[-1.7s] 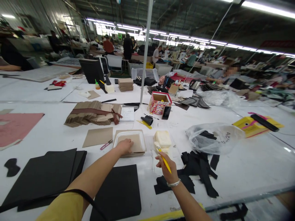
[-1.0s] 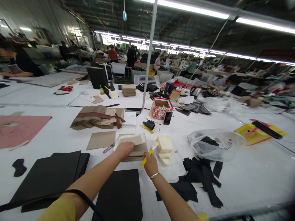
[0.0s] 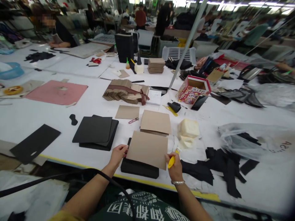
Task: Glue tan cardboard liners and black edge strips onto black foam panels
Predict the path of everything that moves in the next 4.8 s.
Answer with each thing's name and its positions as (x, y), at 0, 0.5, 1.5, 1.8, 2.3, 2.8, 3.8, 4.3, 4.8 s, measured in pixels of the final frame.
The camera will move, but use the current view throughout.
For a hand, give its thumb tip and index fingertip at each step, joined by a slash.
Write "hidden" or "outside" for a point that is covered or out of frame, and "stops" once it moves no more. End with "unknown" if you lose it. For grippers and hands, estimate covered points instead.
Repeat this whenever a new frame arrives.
yellow-handled glue brush: (173, 160) (163, 160) (160, 156) (161, 156) (160, 155) (159, 155) (145, 142) (160, 146) (193, 172)
tan cardboard liner: (147, 149) (141, 153) (140, 152) (141, 152) (142, 152) (141, 152) stops
left hand: (128, 146)/(128, 147) (127, 150)/(127, 154) (128, 150)/(125, 155) (128, 150)/(125, 155) (128, 150)/(125, 154) (128, 150)/(125, 153) (137, 162)/(138, 151) stops
right hand: (166, 155)/(169, 155) (158, 158)/(159, 159) (157, 157)/(157, 156) (158, 158)/(157, 156) (157, 157)/(157, 156) (156, 157)/(157, 156) (144, 139)/(143, 141) (159, 144)/(159, 146) (189, 170)/(188, 167)

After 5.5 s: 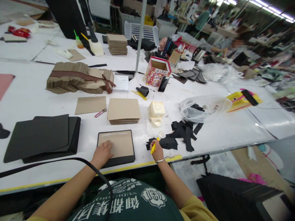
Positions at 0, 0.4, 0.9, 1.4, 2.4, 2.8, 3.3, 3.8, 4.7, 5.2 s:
yellow-handled glue brush: (155, 145) (150, 144) (143, 135) (107, 132) (136, 141) (133, 130) (133, 130) (133, 130) (126, 138) (126, 135)
black edge strip: (155, 143) (148, 145) (126, 146) (116, 153) (116, 144) (114, 134) (114, 133) (114, 133) (116, 133) (111, 135)
left hand: (111, 152)/(113, 144) (133, 149)/(135, 140) (118, 146)/(117, 151) (106, 150)/(105, 154) (103, 144)/(100, 150) (100, 137)/(99, 142) (100, 136)/(99, 141) (101, 135)/(100, 142) (117, 146)/(116, 135) (96, 143)/(94, 138)
right hand: (152, 145)/(152, 142) (146, 145)/(147, 142) (139, 136)/(139, 133) (105, 132)/(105, 133) (131, 144)/(133, 140) (127, 132)/(131, 129) (128, 131)/(131, 129) (128, 132)/(131, 129) (125, 140)/(121, 138) (125, 140)/(121, 137)

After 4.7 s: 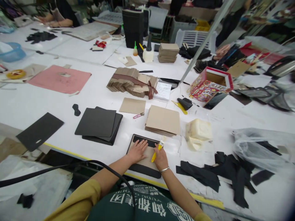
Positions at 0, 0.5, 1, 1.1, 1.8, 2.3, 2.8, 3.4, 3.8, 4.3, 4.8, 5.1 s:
yellow-handled glue brush: (157, 151) (158, 148) (150, 146) (149, 147) (181, 161) (170, 158) (165, 149) (166, 147) (166, 148) (166, 147) (166, 150) (159, 149)
left hand: (148, 156)/(149, 144) (131, 145)/(130, 140) (136, 143)/(134, 144) (137, 142)/(135, 144) (149, 151)/(153, 150) (163, 150)/(162, 151) (151, 147)/(152, 147) (139, 150)/(140, 142) (141, 151)/(141, 141) (143, 152)/(143, 141) (149, 153)/(148, 141) (139, 152)/(138, 139)
right hand: (156, 153)/(153, 149) (157, 153)/(153, 148) (149, 150)/(146, 148) (149, 150)/(146, 148) (181, 162)/(178, 156) (166, 161)/(165, 156) (156, 152)/(160, 147) (160, 145)/(163, 144) (162, 147)/(164, 145) (162, 147)/(164, 145) (162, 149)/(162, 145) (159, 154)/(155, 149)

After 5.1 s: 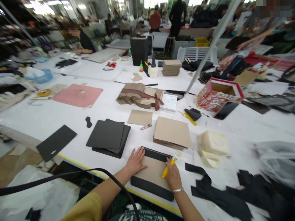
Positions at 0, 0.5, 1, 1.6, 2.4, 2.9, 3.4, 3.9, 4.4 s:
yellow-handled glue brush: (170, 165) (173, 168) (176, 169) (181, 176) (237, 176) (228, 179) (221, 152) (168, 130) (187, 121)
black foam panel: (106, 134) (107, 136) (118, 141) (153, 175) (160, 176) stops
left hand: (148, 168)/(146, 153) (100, 137)/(89, 134) (103, 143)/(103, 140) (136, 172)/(133, 173) (139, 166)/(134, 162) (154, 150)/(153, 145) (170, 150)/(174, 143) stops
right hand: (171, 172)/(166, 164) (169, 170)/(167, 162) (168, 170)/(170, 165) (174, 175)/(176, 172) (235, 171)/(229, 170) (225, 177)/(222, 173) (218, 150)/(215, 151) (167, 129)/(166, 130) (186, 120)/(185, 123)

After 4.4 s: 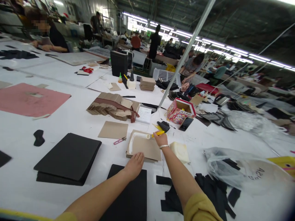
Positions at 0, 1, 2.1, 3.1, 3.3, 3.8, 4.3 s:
yellow-handled glue brush: (156, 134) (187, 174) (156, 170) (155, 191) (152, 188) (149, 188) (149, 186)
tan cardboard liner: (144, 145) (146, 146) (133, 147) (127, 190) (125, 189) (124, 188) (124, 187)
left hand: (140, 163)/(144, 157) (143, 158)/(144, 152) (123, 164)/(122, 160) (105, 193)/(104, 199) (103, 193)/(102, 199) (102, 192)/(99, 199) (103, 193)/(99, 200)
right hand: (155, 133)/(154, 135) (184, 173)/(182, 167) (149, 167)/(153, 167) (149, 190)/(152, 189) (146, 187)/(149, 186) (144, 186)/(146, 186) (145, 186)/(146, 184)

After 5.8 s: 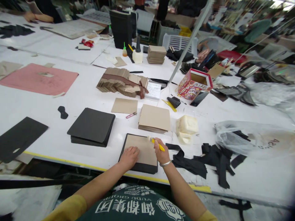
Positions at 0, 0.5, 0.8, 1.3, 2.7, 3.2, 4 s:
yellow-handled glue brush: (157, 144) (145, 140) (176, 148) (187, 153) (162, 143) (159, 141) (160, 140)
black edge strip: (175, 147) (175, 147) (175, 147) (176, 150) (142, 141) stops
left hand: (136, 158)/(139, 152) (137, 160)/(140, 154) (136, 160)/(139, 155) (139, 159)/(141, 153) (129, 140)/(128, 144) stops
right hand: (155, 142)/(153, 140) (148, 137)/(146, 140) (177, 146)/(174, 146) (185, 154)/(184, 153) (156, 143)/(159, 141) (155, 141)/(157, 140) (156, 141)/(156, 140)

